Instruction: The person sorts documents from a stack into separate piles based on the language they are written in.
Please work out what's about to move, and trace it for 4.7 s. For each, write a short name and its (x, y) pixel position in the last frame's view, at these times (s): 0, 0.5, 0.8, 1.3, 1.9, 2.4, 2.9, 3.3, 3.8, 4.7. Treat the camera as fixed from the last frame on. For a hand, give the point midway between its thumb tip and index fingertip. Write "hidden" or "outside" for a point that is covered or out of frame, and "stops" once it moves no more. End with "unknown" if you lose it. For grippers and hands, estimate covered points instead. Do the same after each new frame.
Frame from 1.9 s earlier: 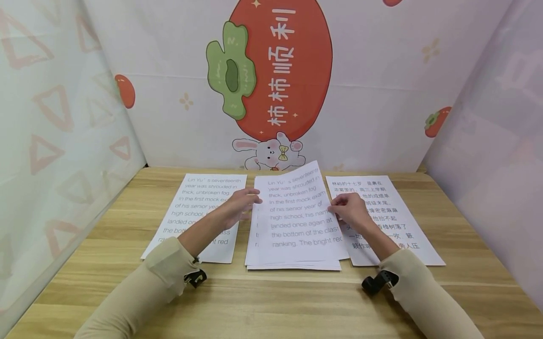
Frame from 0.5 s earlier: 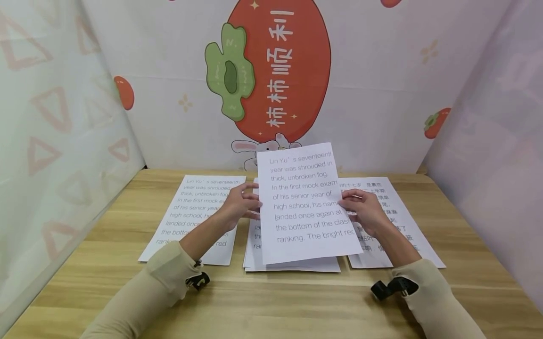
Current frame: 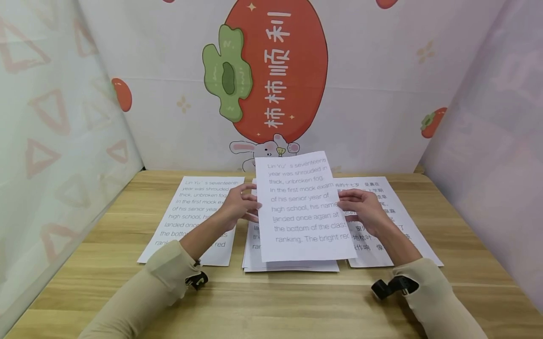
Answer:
white sheet with English text: (301, 205) (285, 205) (276, 205) (262, 206) (250, 208) (237, 209) (220, 209) (210, 211) (199, 215) (199, 218)
left hand: (258, 196) (243, 195) (235, 193) (222, 192) (209, 192) (198, 190) (183, 191) (176, 193) (168, 197) (164, 198)
right hand: (338, 199) (323, 200) (314, 199) (301, 199) (287, 199) (274, 196) (261, 200) (253, 201) (243, 203) (244, 208)

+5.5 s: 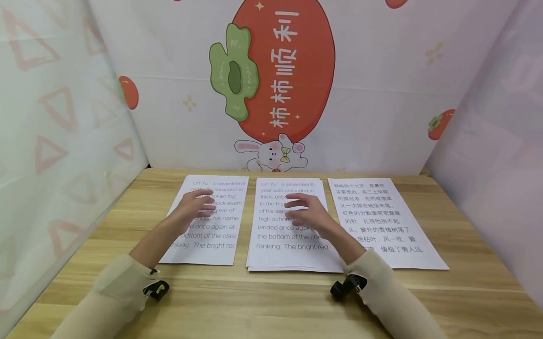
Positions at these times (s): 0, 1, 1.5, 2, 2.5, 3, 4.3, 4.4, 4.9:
white sheet with English text: (292, 221) (292, 221) (292, 221) (292, 221) (292, 221) (291, 219) (291, 210) (291, 211) (289, 219)
left hand: (210, 196) (240, 203) (246, 202) stops
right hand: (286, 206) (330, 199) (336, 200) (336, 201) (336, 201) (329, 203) (327, 201) (326, 202) (323, 205)

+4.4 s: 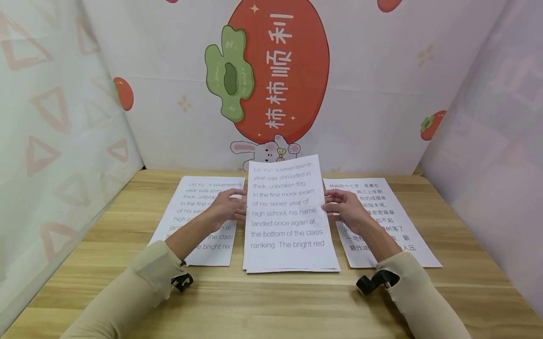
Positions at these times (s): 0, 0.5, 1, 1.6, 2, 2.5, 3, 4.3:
white sheet with English text: (287, 210) (285, 218) (284, 218) (275, 213) (262, 212) (247, 212) (233, 211) (204, 212)
left hand: (245, 200) (246, 201) (247, 201) (238, 198) (225, 196) (212, 194) (197, 191) (165, 195)
right hand: (322, 202) (319, 205) (319, 204) (313, 203) (301, 202) (285, 202) (270, 199) (244, 202)

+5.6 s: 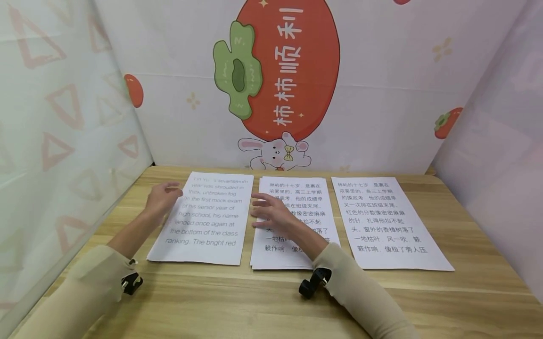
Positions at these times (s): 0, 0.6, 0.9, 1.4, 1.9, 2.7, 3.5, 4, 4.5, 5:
left hand: (178, 189) (208, 195) (224, 198) (242, 206) (251, 211) stops
right hand: (252, 204) (277, 207) (294, 208) (317, 205) (333, 202) (336, 205) (336, 205) (338, 204) (331, 206) (331, 210)

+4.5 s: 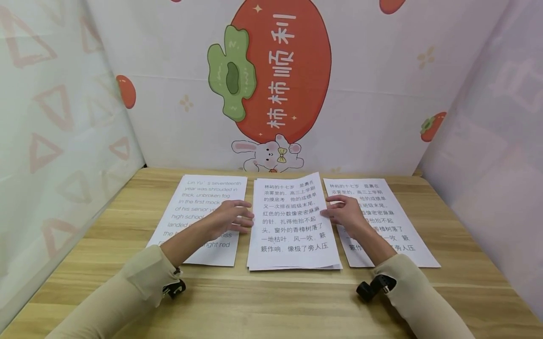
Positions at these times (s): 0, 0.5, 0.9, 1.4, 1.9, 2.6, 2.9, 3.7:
white sheet with Chinese text: (290, 219) (291, 217) (292, 217) (296, 209) (296, 208) (303, 210) (312, 212) (336, 208)
left hand: (249, 212) (250, 210) (250, 207) (250, 206) (260, 205) (267, 199) (275, 198) (299, 195)
right hand: (324, 206) (325, 210) (326, 212) (330, 208) (331, 205) (339, 203) (348, 203) (371, 199)

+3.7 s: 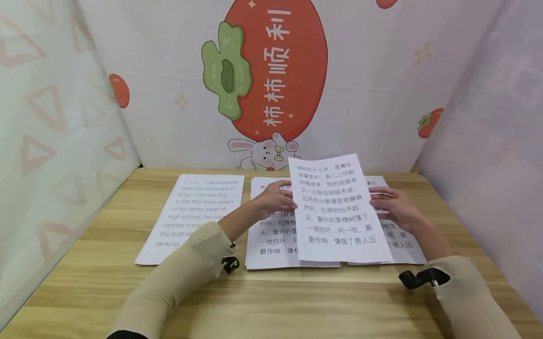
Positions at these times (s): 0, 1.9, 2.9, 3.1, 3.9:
white sheet with Chinese text: (334, 207) (371, 216) stops
left hand: (296, 194) (335, 205) (270, 196) (256, 195) (248, 201)
right hand: (369, 197) (401, 196) (331, 205) stops

